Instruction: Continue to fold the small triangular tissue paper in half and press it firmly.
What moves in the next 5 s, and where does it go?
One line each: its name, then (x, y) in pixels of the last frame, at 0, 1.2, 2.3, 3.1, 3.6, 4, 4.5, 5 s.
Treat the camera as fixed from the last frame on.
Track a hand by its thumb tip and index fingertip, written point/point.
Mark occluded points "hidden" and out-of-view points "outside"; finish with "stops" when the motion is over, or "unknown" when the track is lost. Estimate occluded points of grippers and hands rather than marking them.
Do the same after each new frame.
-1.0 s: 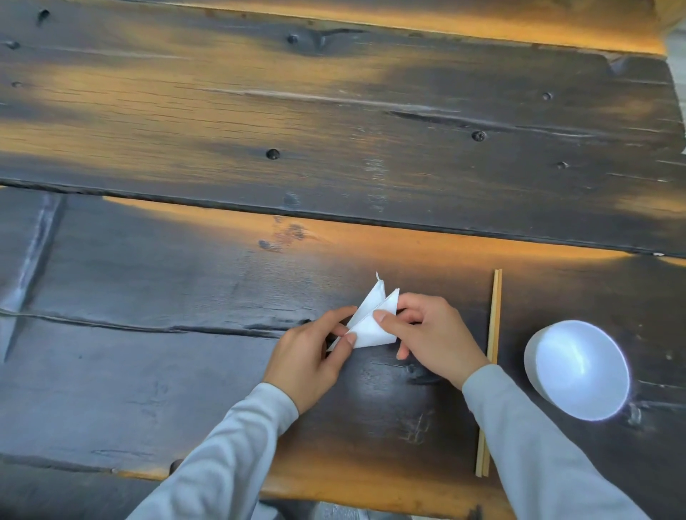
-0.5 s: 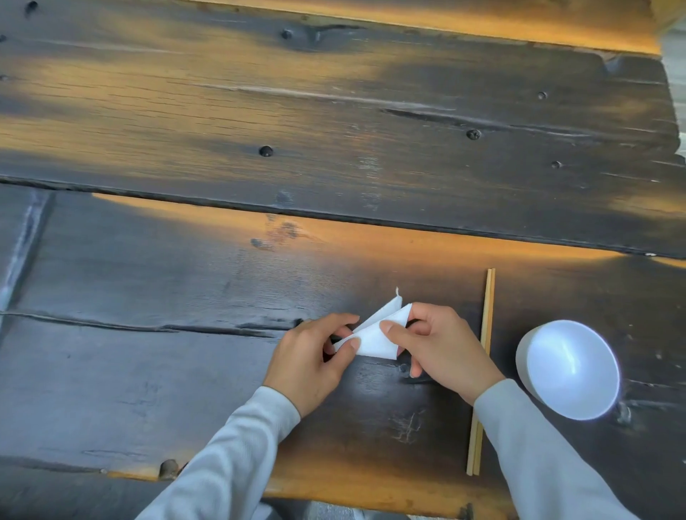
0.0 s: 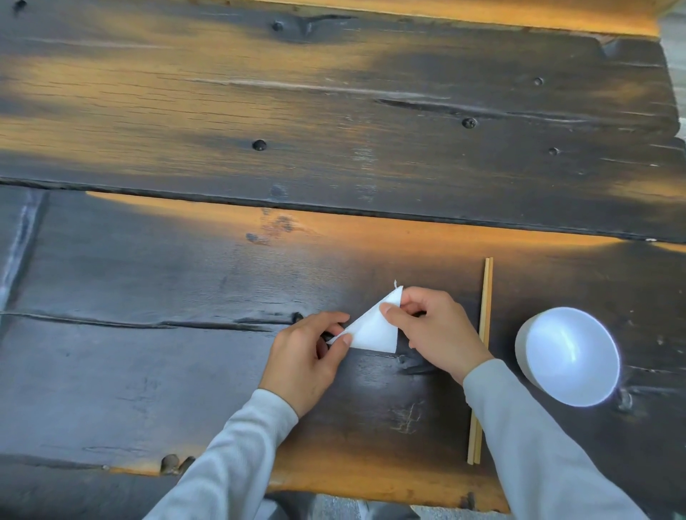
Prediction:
left hand: (347, 335)/(349, 319) (335, 342)/(334, 331) (333, 349)/(305, 327) (338, 350)/(333, 297) (349, 356)/(378, 302) (350, 355)/(392, 291) (346, 355)/(386, 294) (347, 354)/(393, 286)
right hand: (385, 302)/(388, 316) (390, 296)/(398, 300) (384, 298)/(404, 284) (384, 295)/(411, 276) (384, 294)/(412, 277) (388, 289)/(413, 278) (393, 288)/(402, 271) (331, 408)/(359, 342)

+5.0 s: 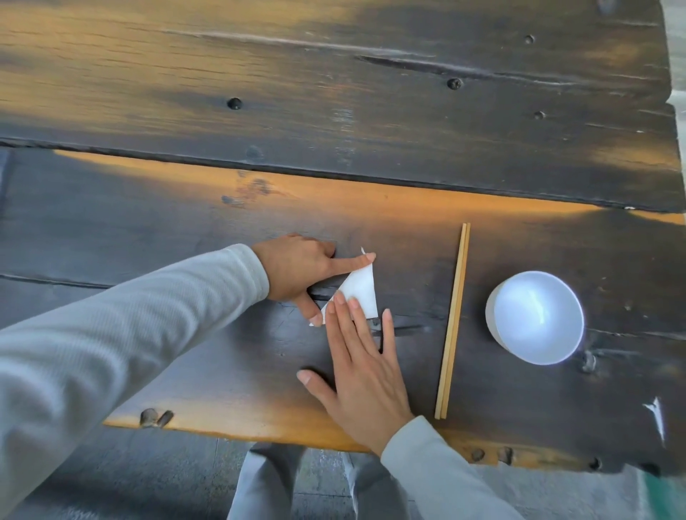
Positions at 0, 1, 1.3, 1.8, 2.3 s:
white folded tissue paper: (356, 294) (346, 299) (348, 299) (370, 290) (384, 285)
left hand: (322, 317)/(370, 250) (320, 320)/(370, 249) (320, 319)/(370, 250) (351, 306)/(400, 239) (358, 309)/(416, 235)
right hand: (304, 366)/(334, 305) (313, 341)/(360, 288) (317, 344)/(364, 289) (339, 334)/(385, 281) (348, 325)/(396, 277)

